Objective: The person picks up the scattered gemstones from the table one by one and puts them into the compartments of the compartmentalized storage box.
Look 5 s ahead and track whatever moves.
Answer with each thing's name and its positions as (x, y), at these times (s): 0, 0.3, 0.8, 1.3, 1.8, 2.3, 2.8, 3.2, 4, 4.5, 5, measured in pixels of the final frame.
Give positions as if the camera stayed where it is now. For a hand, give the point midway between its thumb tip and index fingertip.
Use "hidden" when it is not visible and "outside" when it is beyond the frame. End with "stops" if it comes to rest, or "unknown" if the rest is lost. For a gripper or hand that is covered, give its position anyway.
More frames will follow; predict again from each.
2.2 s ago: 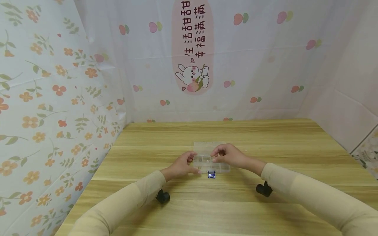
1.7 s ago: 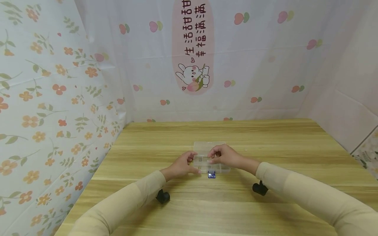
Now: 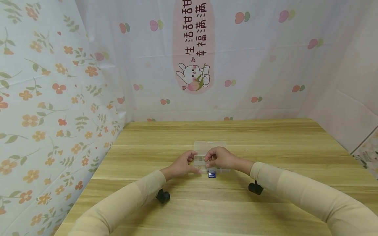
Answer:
right hand: (208, 165) (208, 164) (214, 162) (227, 160) (244, 161) (261, 169) (273, 175) (277, 182) (278, 188) stops

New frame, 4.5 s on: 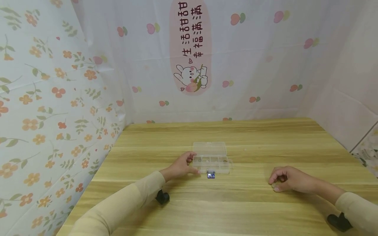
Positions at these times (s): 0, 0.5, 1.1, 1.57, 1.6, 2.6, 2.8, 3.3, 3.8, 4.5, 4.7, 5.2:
small clear gemstone: (273, 186) (274, 185) (267, 179) (255, 173) (254, 172) (231, 162) (228, 162) (221, 162) (216, 163) (215, 165) hidden hidden
right hand: (276, 187) (277, 187) (269, 179) (257, 174) (256, 174) (232, 163) (228, 162) (221, 162) (217, 163) (217, 165) (217, 165) (224, 161)

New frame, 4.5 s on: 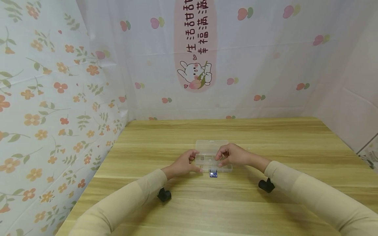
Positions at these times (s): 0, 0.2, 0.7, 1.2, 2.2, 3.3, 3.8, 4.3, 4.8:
right hand: (220, 164) (220, 164) (227, 160) (240, 151) (250, 147) stops

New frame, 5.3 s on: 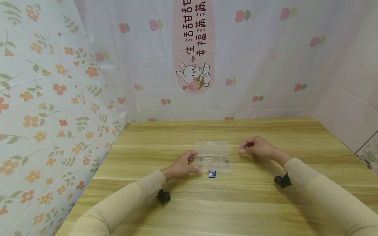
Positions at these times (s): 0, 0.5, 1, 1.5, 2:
small clear gemstone: (242, 150) (237, 155) (231, 161) (229, 165) (228, 165)
right hand: (243, 150) (238, 155) (233, 162) (230, 166) (230, 167)

